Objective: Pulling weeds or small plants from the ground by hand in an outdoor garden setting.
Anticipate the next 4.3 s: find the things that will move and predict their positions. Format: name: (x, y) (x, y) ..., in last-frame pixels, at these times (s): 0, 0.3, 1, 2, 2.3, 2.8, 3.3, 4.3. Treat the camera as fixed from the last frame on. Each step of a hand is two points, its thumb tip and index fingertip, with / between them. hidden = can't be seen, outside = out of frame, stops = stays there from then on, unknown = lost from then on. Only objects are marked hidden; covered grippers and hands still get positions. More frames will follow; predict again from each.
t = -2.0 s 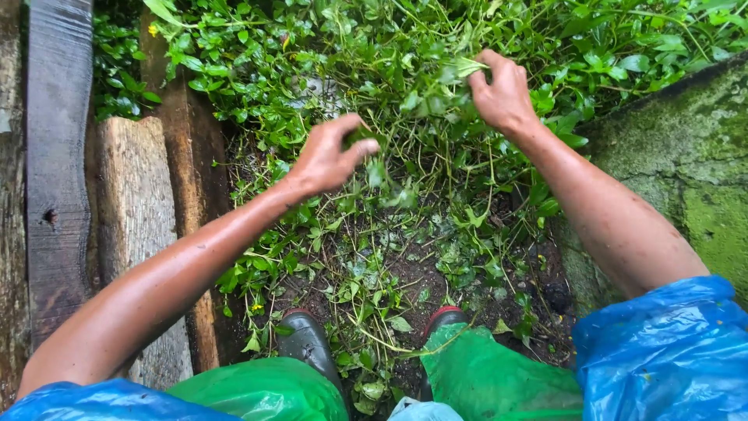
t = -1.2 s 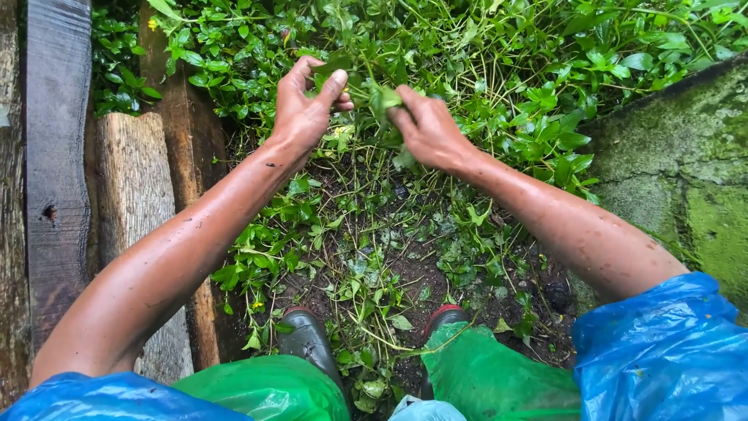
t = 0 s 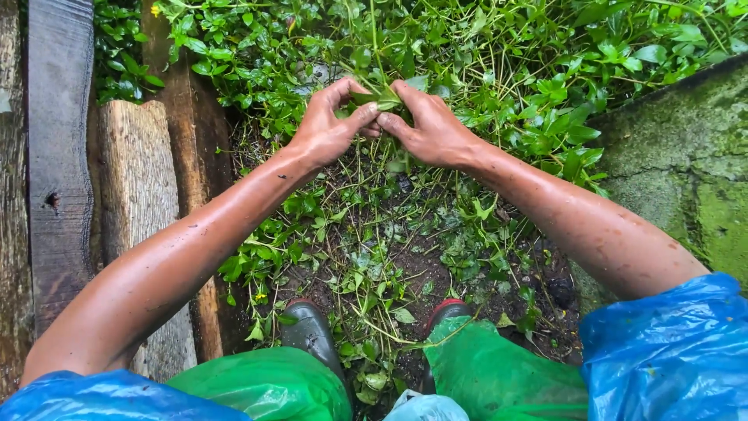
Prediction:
leafy green weed bunch: (376, 98) (377, 107) (439, 93) (395, 104) (420, 87) (407, 104) (426, 107) (414, 64)
left hand: (375, 111)/(373, 107) (363, 118)/(371, 114) (391, 109)/(391, 103) (364, 123)/(381, 118) (383, 81)/(392, 90) (405, 103)/(410, 98) (423, 135)/(425, 152) (403, 97)/(418, 105)
right hand: (381, 121)/(379, 118) (393, 117)/(390, 126) (461, 52)/(454, 48) (398, 126)/(396, 131) (442, 42)/(428, 64) (420, 64)/(425, 89) (446, 58)/(434, 89) (405, 95)/(393, 91)

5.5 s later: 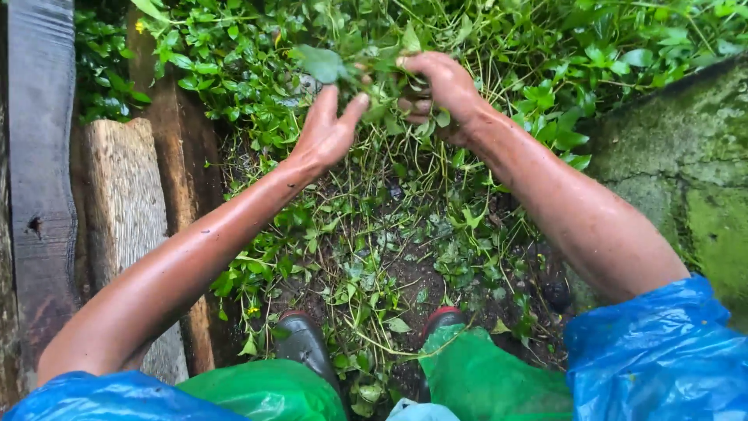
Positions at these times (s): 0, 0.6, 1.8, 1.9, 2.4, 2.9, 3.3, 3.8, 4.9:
leafy green weed bunch: (360, 72) (369, 36) outside outside outside outside outside outside outside
left hand: (363, 96)/(356, 100) (389, 59)/(380, 87) outside outside/(293, 13) (352, 29)/(328, 38) (365, 33)/(375, 49) (379, 19)/(389, 41) outside/(391, 23) outside
right hand: (403, 66)/(403, 74) outside/(401, 11) (329, 75)/(322, 90) (357, 68)/(345, 80) outside outside outside outside (393, 47)/(388, 27)

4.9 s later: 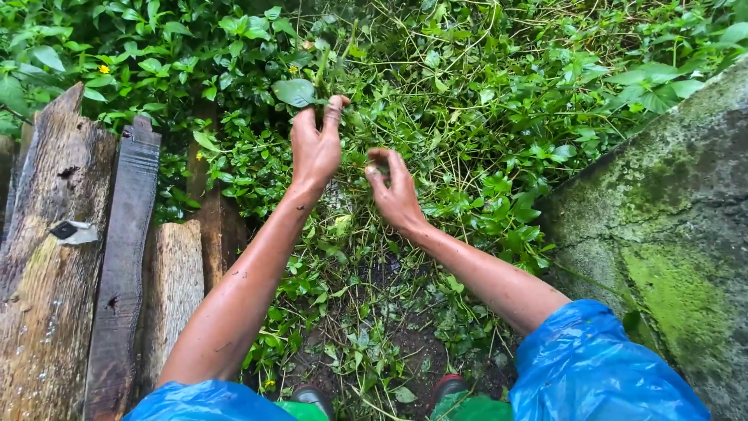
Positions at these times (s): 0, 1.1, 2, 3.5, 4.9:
leafy green weed bunch: (311, 89) (345, 119) (401, 140) (371, 133) (364, 166)
left hand: (333, 99)/(348, 110) (368, 139)/(361, 140) (421, 162)/(409, 168) (367, 166)/(372, 169) (360, 186)/(356, 181)
right hand: (370, 166)/(366, 153) (367, 158)/(361, 156) (441, 135)/(434, 134) (381, 139)/(374, 148) (368, 182)/(363, 171)

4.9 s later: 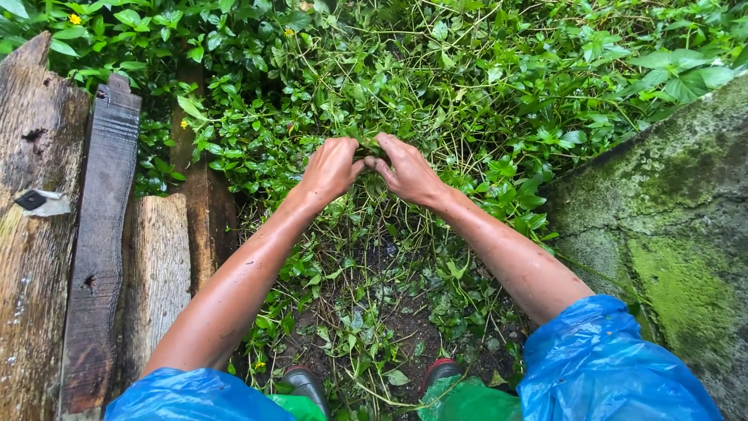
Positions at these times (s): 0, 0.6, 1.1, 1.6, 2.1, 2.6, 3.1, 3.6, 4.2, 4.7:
leafy green weed bunch: (368, 143) (368, 115) (366, 156) (375, 136) (376, 122) (380, 137) hidden hidden hidden hidden
left hand: (363, 165)/(358, 159) (380, 135)/(376, 139) (362, 161)/(352, 155) (373, 125)/(389, 144) (374, 124)/(377, 145) (353, 144)/(355, 147) (328, 172)/(323, 146) (335, 180)/(332, 155) (339, 178)/(329, 149) (339, 177)/(337, 153)
right hand: (372, 161)/(367, 149) (386, 120)/(374, 138) (386, 170)/(374, 156) (381, 140)/(368, 147) (382, 125)/(384, 128) (413, 138)/(416, 139) (412, 164)/(412, 152) (394, 170)/(391, 164) (430, 111)/(425, 113) (423, 124)/(419, 121)

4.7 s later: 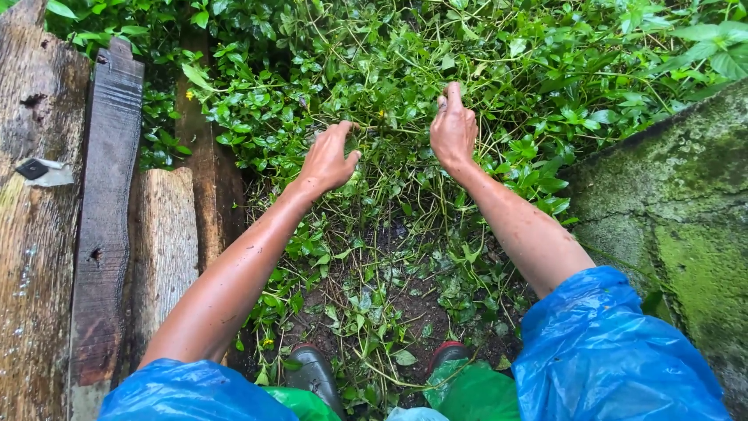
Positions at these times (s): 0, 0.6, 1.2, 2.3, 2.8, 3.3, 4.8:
left hand: (353, 155)/(352, 129) (319, 179)/(321, 165) (357, 201)/(359, 193) (351, 191)/(353, 183) stops
right hand: (444, 100)/(440, 97) (434, 141)/(436, 130) (460, 153)/(453, 152) (466, 149)/(468, 146) (451, 183)/(455, 168) (463, 162)/(464, 156) (467, 169)/(471, 173)

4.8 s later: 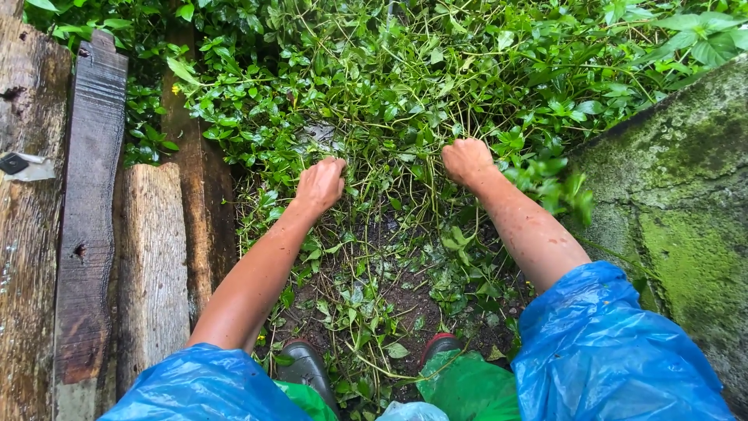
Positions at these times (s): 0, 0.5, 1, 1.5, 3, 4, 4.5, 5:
long-stemmed green weed: hidden hidden (460, 144) (404, 146) (368, 104) (379, 107) (380, 128) (380, 98)
left hand: (339, 182)/(340, 175) (340, 182)/(341, 175) (340, 179)/(342, 171) (352, 139)/(350, 116) (360, 98)/(359, 100) (373, 109)/(372, 113) (376, 123)/(374, 112) (390, 108)/(384, 103)
right hand: (455, 160)/(459, 164) (435, 130)/(440, 117) (457, 167)/(458, 164) (417, 86)/(418, 92) (387, 67)/(377, 64) (379, 95)/(375, 112) (385, 103)/(384, 114) (382, 116)/(372, 116)

